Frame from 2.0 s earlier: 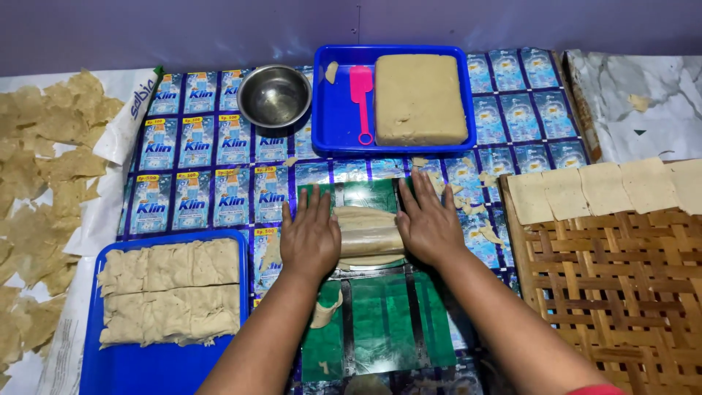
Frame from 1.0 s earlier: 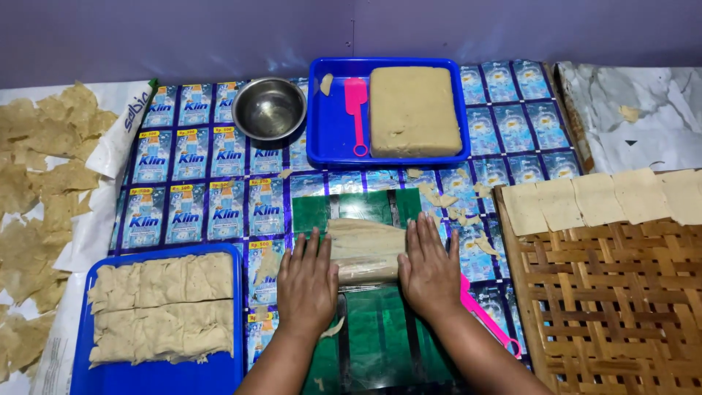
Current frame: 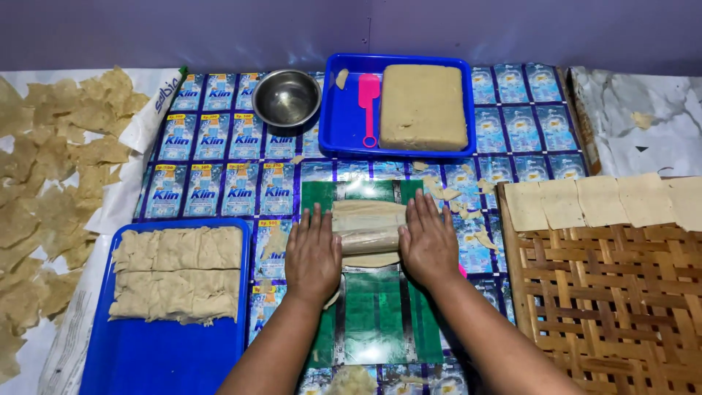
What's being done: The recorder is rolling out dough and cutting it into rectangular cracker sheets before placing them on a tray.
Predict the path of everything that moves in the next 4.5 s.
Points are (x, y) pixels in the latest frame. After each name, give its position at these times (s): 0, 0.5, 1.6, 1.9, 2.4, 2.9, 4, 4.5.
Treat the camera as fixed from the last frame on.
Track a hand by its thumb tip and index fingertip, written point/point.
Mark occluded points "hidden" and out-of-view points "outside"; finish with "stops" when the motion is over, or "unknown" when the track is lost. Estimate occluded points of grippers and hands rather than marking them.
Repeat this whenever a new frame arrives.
wooden rolling pin: (370, 241) (363, 233) (367, 255) (367, 258) (368, 225) (369, 257) (298, 222) (298, 219)
pink plastic spatula: (462, 270) (462, 270) (462, 270) (462, 270) (462, 270) (461, 285) (404, 287) (396, 246)
left hand: (338, 238)/(329, 213) (333, 218)/(323, 197) (330, 226)/(322, 202) (332, 238)/(326, 215) (332, 180)/(313, 165) (349, 278)/(331, 251) (307, 273)/(295, 245) (307, 272)/(295, 243)
right hand: (401, 227)/(408, 201) (390, 214)/(404, 189) (394, 221)/(399, 195) (396, 233)/(397, 207) (447, 167)/(447, 141) (455, 293)/(468, 274) (412, 283)/(423, 285) (409, 249)/(419, 245)

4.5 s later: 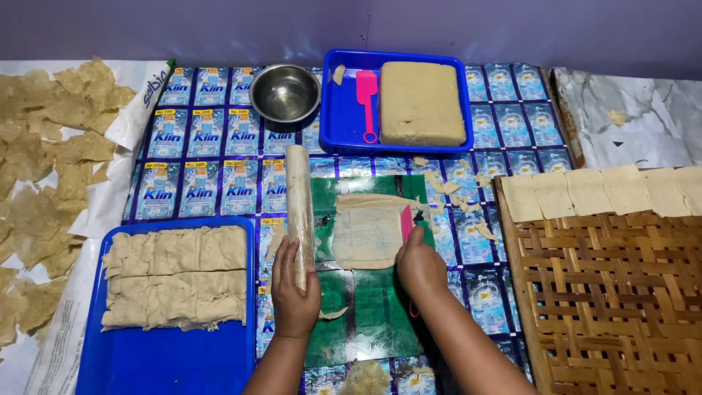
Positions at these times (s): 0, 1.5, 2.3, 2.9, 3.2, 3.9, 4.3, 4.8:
pink plastic spatula: (409, 244) (447, 262) (374, 272) (373, 306) (360, 310) (348, 286) (344, 250) (467, 245)
long thin dough strip: hidden hidden (357, 270) (352, 284) (358, 292) stops
right hand: (408, 245)/(418, 241) (436, 250)/(440, 257) (373, 255)/(377, 261) (380, 296)/(387, 301) (366, 295)/(377, 290) (358, 270)/(366, 266) (355, 239)/(364, 231) (463, 244)/(463, 242)

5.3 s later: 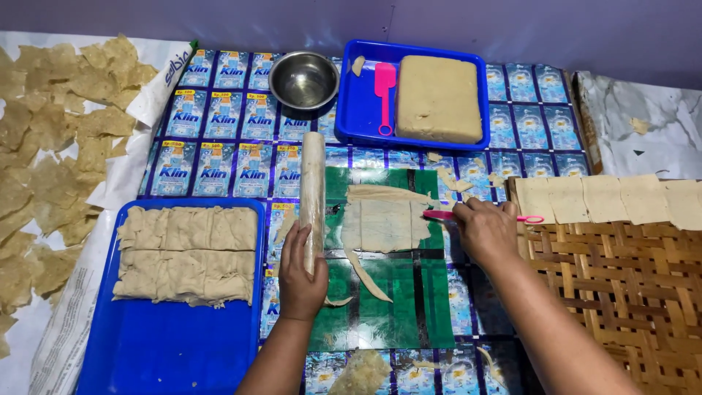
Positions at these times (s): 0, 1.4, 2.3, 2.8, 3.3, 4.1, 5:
wooden rolling pin: (313, 203) (309, 203) (313, 204) (315, 210) (323, 213) (323, 195) (323, 195)
pink plastic spatula: (474, 217) (469, 262) (454, 227) (428, 265) (432, 269) (402, 255) (550, 233)
rectangular cut dough piece: hidden (384, 234) (384, 234) (384, 234) (384, 234) (369, 239) (451, 260)
left hand: (318, 256)/(311, 226) (316, 260)/(306, 228) (317, 255)/(310, 227) (325, 257)/(315, 228) (336, 253)/(328, 231) (344, 217)/(366, 228) (432, 249)/(443, 241)
right hand: (458, 219)/(458, 221) (465, 263)/(451, 243) (440, 220)/(445, 224) (421, 253)/(419, 261) (424, 258)/(424, 266) (394, 274)/(404, 253) (511, 261)/(482, 264)

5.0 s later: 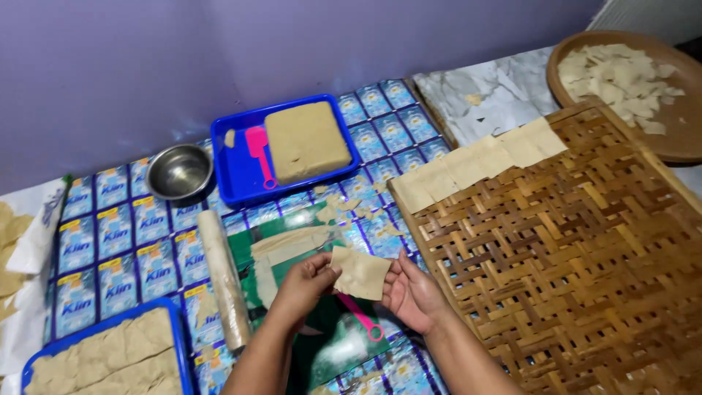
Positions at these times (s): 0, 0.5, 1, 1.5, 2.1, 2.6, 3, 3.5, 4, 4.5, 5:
pink plastic spatula: (355, 312) (355, 312) (355, 312) (355, 312) (355, 312) (356, 290) (346, 297) (355, 341) (304, 321) (297, 291) (344, 247)
rectangular cut dough piece: (361, 273) (552, 232) (591, 99) (587, 119) (578, 130) (578, 130) (578, 130) hidden hidden hidden hidden
small curled dough scrap: (310, 330) (310, 330) (310, 330) (310, 330) (310, 330) (310, 330) (310, 330) (310, 330) (310, 330) outside (240, 320)
long thin dough strip: (301, 323) (301, 323) (301, 323) (301, 323) (301, 323) (301, 323) (301, 323) (301, 323) (294, 292) (290, 277) (308, 263)
left hand: (336, 272)/(346, 260) (497, 277)/(490, 247) (505, 299)/(494, 262) (506, 298)/(494, 263) (509, 302)/(499, 266) (366, 331)/(369, 315) (278, 335)/(259, 313) (269, 337)/(254, 317) (249, 366)/(218, 349) (264, 393)/(263, 376) (289, 309)/(283, 296)
right hand: (404, 253)/(383, 266) (591, 220)/(564, 223) (639, 93)/(612, 92) (636, 113)/(606, 117) (643, 143)/(626, 147) (368, 309)/(374, 288) (360, 306)/(364, 290) (362, 343)/(343, 336) (320, 317)/(293, 309) (313, 293)/(290, 278) (355, 252)/(360, 253)

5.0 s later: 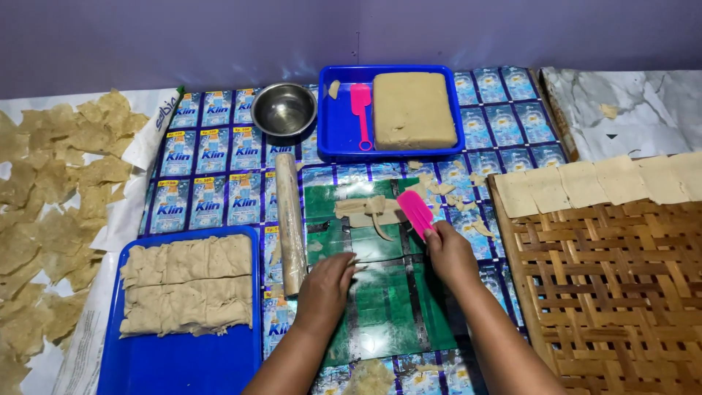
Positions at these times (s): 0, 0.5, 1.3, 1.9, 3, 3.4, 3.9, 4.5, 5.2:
pink plastic spatula: (424, 225) (448, 332) (441, 322) (397, 310) (422, 247) (387, 222) (391, 208) (389, 213) (459, 200)
rolled dough sheet: (370, 212) (392, 219) (374, 215) (374, 215) (374, 215) (360, 214) (368, 210) (371, 199) (367, 206)
left hand: (356, 270)/(352, 256) (369, 231)/(360, 198) outside/(380, 367) (370, 377)/(367, 374) (200, 232)/(163, 209) (342, 225)/(341, 199) (368, 220)/(352, 187) (347, 203)/(355, 199) (359, 218)/(355, 202)
right hand: (429, 233)/(433, 236) (455, 340)/(460, 345) (448, 326)/(456, 330) (409, 316)/(410, 317) (421, 249)/(422, 249) (397, 246)/(396, 223) (394, 215)/(396, 217) (388, 219)/(395, 222) (378, 194)/(376, 187)

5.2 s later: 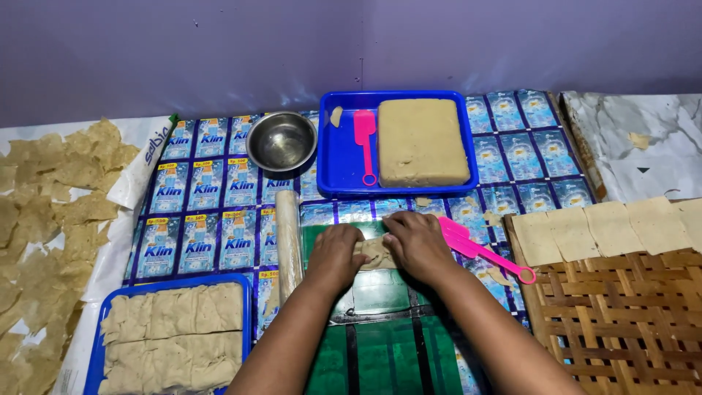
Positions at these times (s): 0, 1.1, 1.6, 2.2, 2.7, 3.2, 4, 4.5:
wooden rolling pin: (288, 259) (286, 262) (370, 266) (378, 267) (378, 260) (375, 267) (375, 288) (375, 308)
rolled dough sheet: (374, 253) (372, 278) (372, 278) (373, 276) (374, 275) (371, 262) (370, 280) (399, 290)
left hand: (365, 261)/(362, 241) (292, 297)/(268, 267) (349, 291)/(358, 256) (344, 247)/(337, 255) (340, 238)/(335, 245) (342, 250)/(335, 258) (346, 273)/(338, 244) (383, 262)/(382, 226)
right hand: (387, 236)/(385, 225) (426, 271)/(422, 261) (401, 246)/(414, 245) (406, 241)/(416, 249) (408, 233)/(418, 244) (405, 241)/(416, 251) (389, 274)/(396, 241) (385, 338)/(415, 300)

